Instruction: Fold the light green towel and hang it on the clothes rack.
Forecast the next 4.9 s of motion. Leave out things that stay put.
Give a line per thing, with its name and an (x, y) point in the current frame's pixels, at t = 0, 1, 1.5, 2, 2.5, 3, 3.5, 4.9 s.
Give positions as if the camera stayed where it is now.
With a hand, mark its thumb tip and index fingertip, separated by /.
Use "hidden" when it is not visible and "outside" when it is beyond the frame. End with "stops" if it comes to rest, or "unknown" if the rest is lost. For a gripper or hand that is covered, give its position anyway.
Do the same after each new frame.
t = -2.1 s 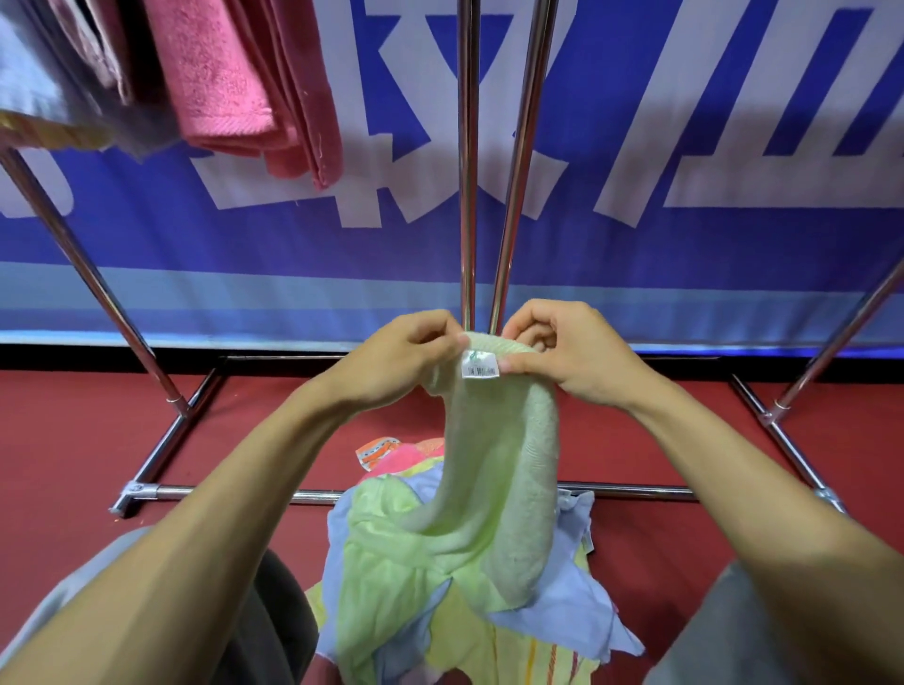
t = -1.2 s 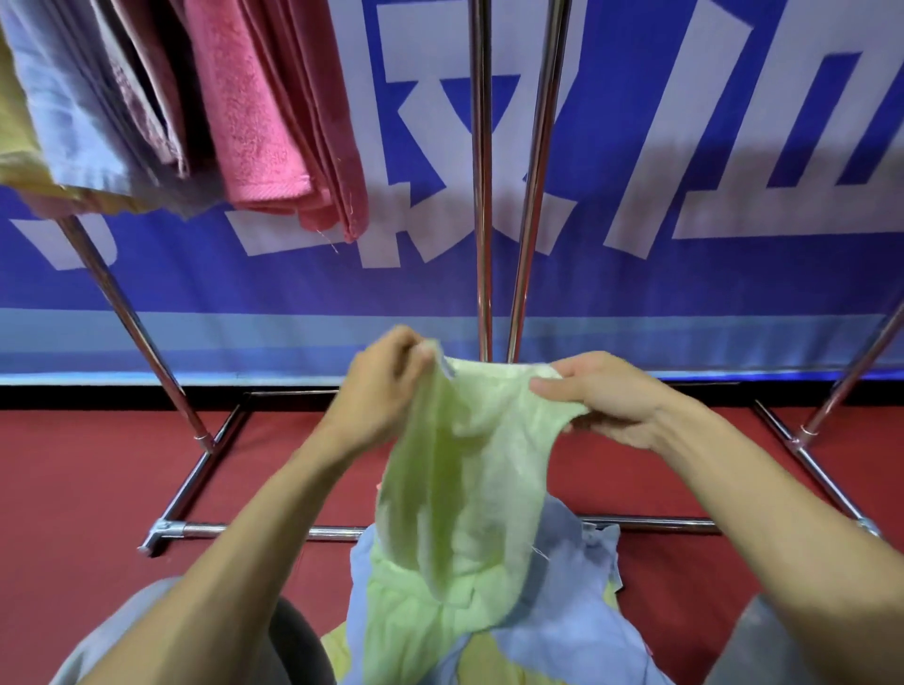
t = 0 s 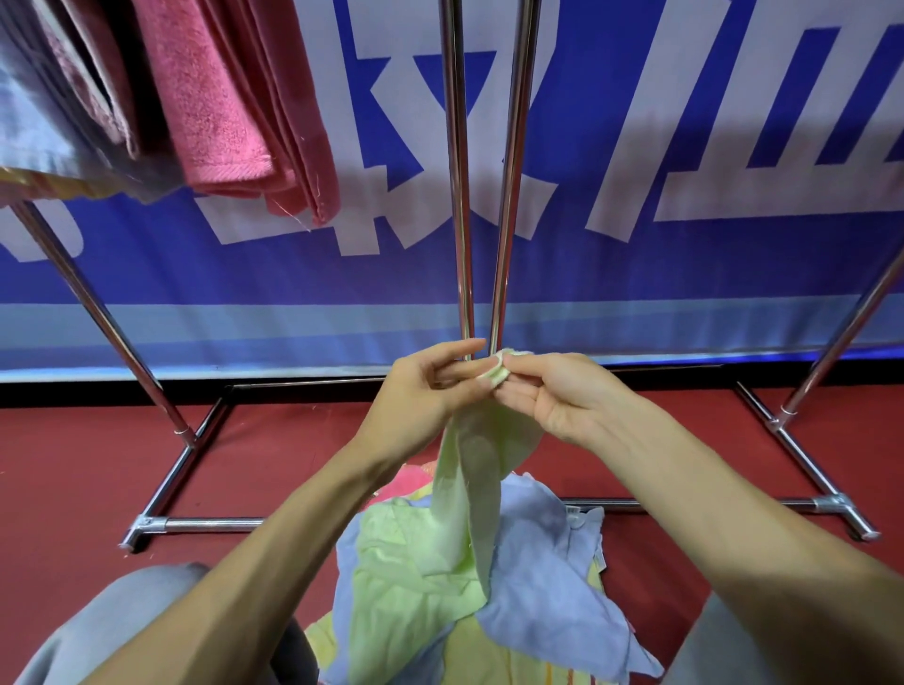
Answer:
light green towel: (438, 537) (444, 541) (437, 535) (473, 524) (470, 526) (426, 496) (386, 336) (466, 503)
left hand: (493, 383)/(490, 342) (454, 377)/(472, 359) (424, 368)/(445, 348) (480, 399)/(443, 401) (461, 367)/(443, 380) (392, 309)/(394, 341) outside (408, 331)/(422, 339)
right hand: (496, 362)/(485, 361) (502, 388)/(466, 349) (468, 402)/(494, 417) (486, 364)/(499, 385) (487, 375)/(523, 398) (522, 325)/(531, 334) outside (525, 311)/(529, 316)

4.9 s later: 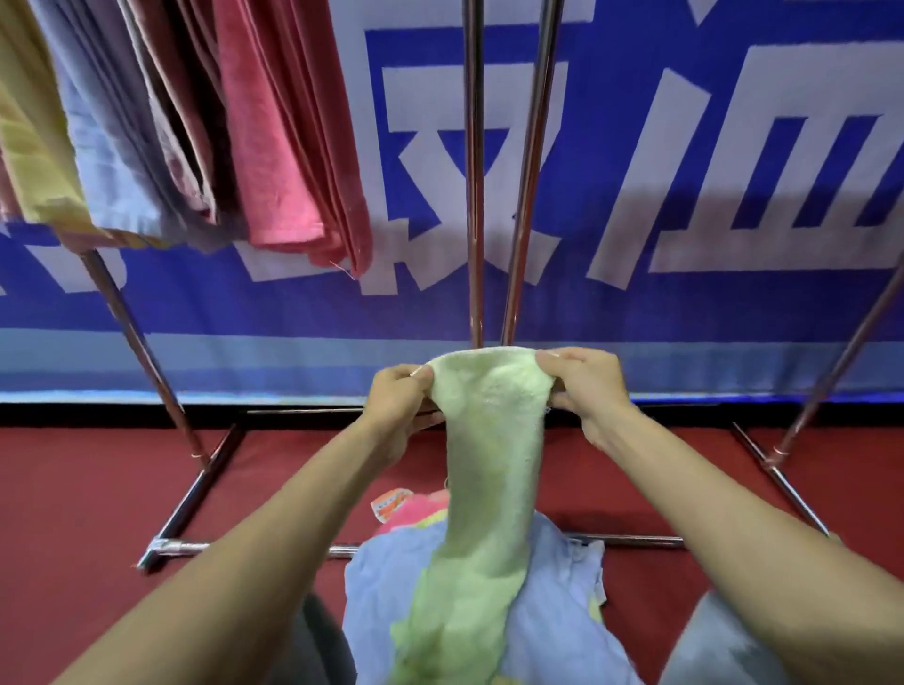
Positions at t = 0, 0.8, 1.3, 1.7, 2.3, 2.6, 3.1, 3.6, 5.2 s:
light green towel: (480, 530) (479, 567) (479, 578) (479, 572) (470, 572) (479, 537) (477, 263) (501, 210) (389, 213)
left hand: (431, 374)/(444, 381) (488, 421)/(479, 411) (436, 459)/(465, 401) (428, 433)/(445, 383) (487, 427)/(469, 437) (479, 337)/(465, 352) outside outside outside/(344, 63)
right hand: (534, 359)/(537, 364) (500, 416)/(483, 418) (488, 413)/(490, 423) (501, 421)/(490, 419) (500, 437)/(498, 431) (502, 330)/(491, 331) outside outside outside

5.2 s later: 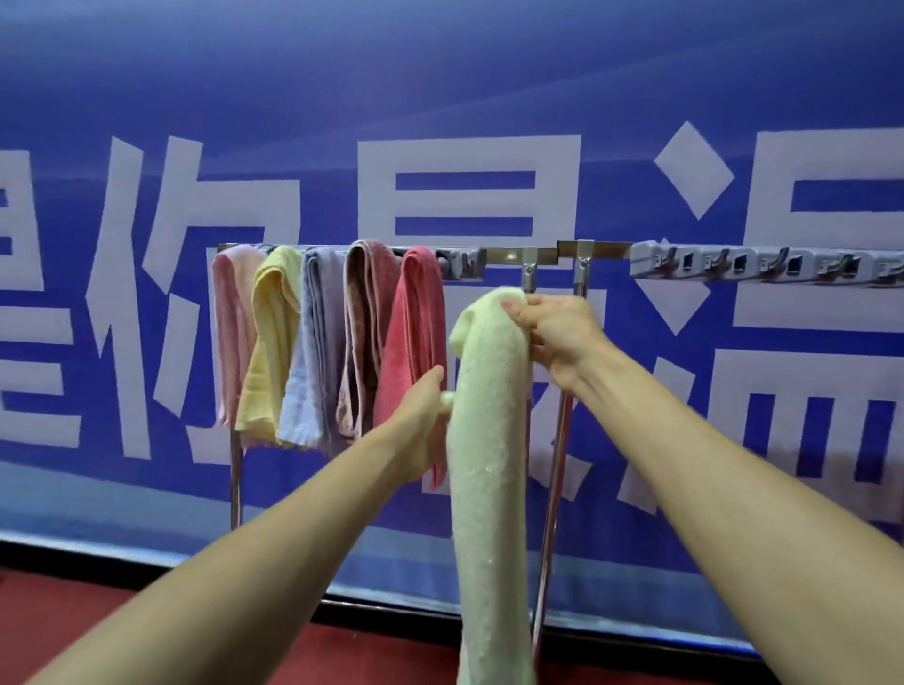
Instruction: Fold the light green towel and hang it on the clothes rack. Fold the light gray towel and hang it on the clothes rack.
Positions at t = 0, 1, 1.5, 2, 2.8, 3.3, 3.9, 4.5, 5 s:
light green towel: (490, 487) (542, 402) (554, 395) (509, 387) (459, 347) (474, 379) (472, 446) stops
left hand: (442, 368)/(471, 406) (582, 303)/(572, 346) unknown
right hand: (501, 304)/(497, 304) (600, 322)/(596, 353) (540, 285)/(504, 328) (570, 242)/(551, 261) (473, 246)/(478, 249) (480, 281)/(483, 291) (549, 408)/(545, 409) outside outside

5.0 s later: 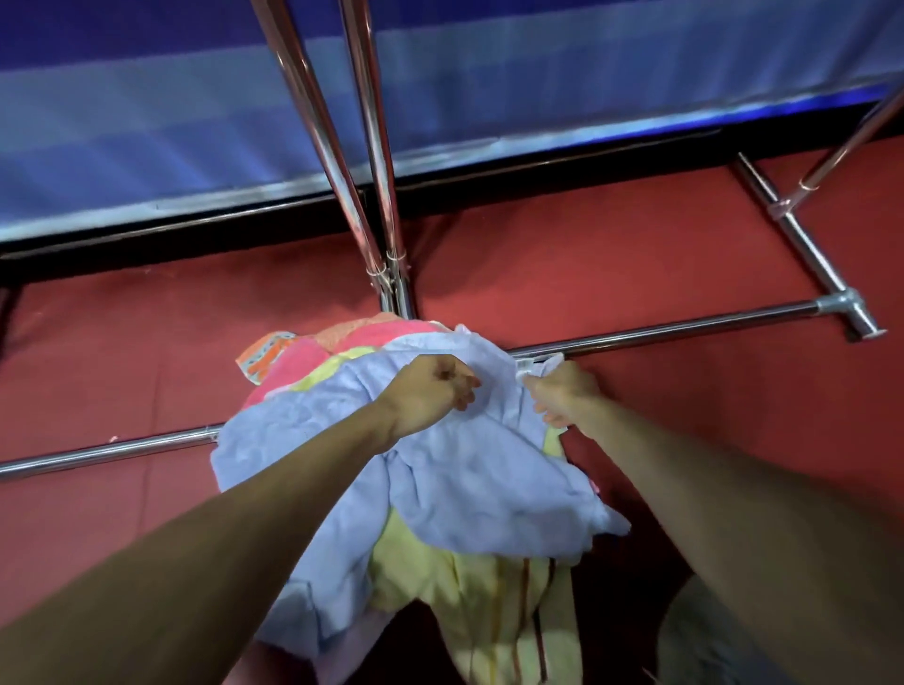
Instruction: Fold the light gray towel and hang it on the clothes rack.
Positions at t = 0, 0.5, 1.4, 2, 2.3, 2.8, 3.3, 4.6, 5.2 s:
light gray-blue towel: (431, 473) (406, 494) hidden hidden hidden outside outside outside hidden
left hand: (460, 383)/(475, 390) (407, 355)/(428, 360) unknown
right hand: (521, 378)/(532, 394) (492, 344)/(514, 359) outside outside/(40, 36) (115, 181)/(202, 188) (322, 290)/(313, 310) (127, 52)/(69, 67) (19, 251)/(35, 186) unknown

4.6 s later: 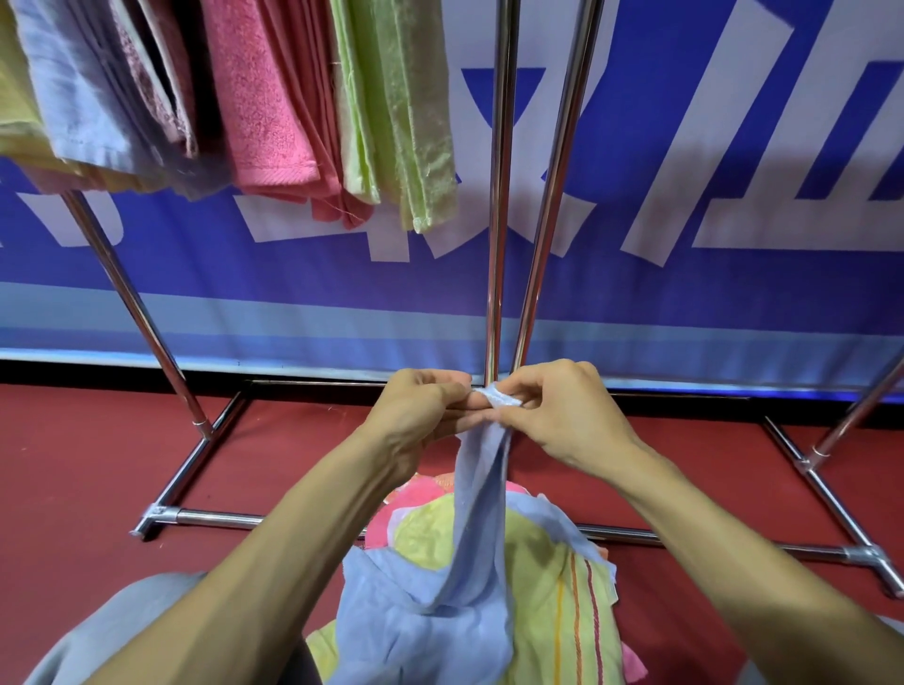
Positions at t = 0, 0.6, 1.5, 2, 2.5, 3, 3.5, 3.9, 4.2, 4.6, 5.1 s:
light gray-blue towel: (455, 572) (459, 558) (469, 527) (468, 304) (632, 57) (551, 302) (492, 503) (480, 539) (477, 552) (481, 561) (490, 565)
left hand: (466, 387)/(475, 384) (474, 431)/(450, 420) (456, 334)/(460, 330) outside unknown
right hand: (487, 412)/(487, 397) (524, 376)/(513, 381) (597, 323)/(579, 320) outside unknown

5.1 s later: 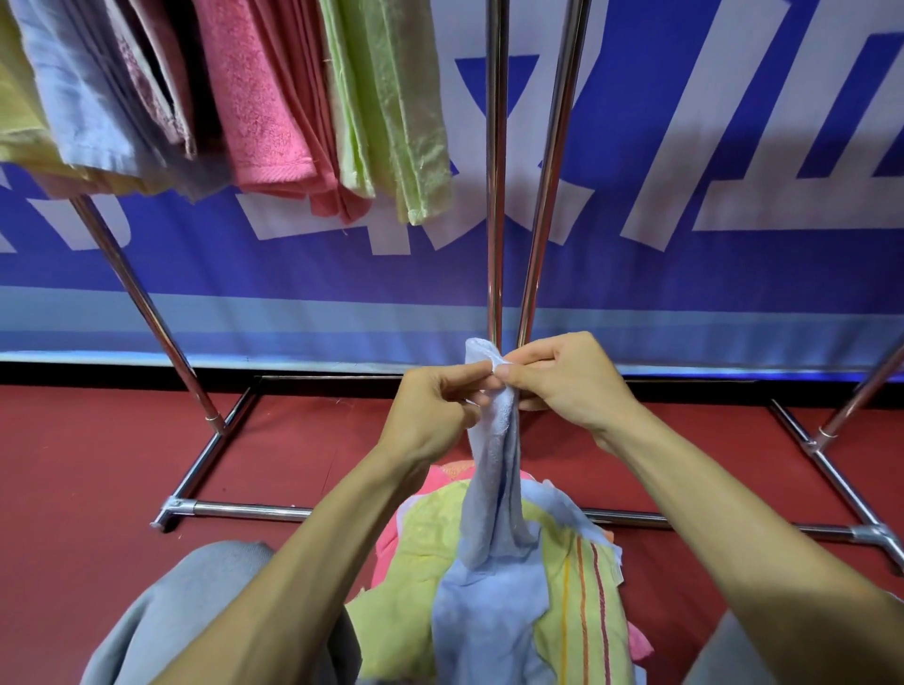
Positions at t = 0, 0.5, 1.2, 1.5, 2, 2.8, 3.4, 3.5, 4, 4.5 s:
light gray-blue towel: (492, 544) (497, 536) (484, 527) (477, 527) (487, 447) (624, 11) (584, 88) (591, 135) (614, 156) (692, 66)
left hand: (461, 420)/(487, 368) (480, 391)/(465, 337) (469, 364)/(451, 368) (479, 361)/(454, 361) (462, 169)/(465, 175) unknown
right hand: (494, 369)/(495, 374) (520, 360)/(507, 365) (518, 328)/(499, 375) (510, 383)/(511, 378) (532, 162)/(528, 140) unknown

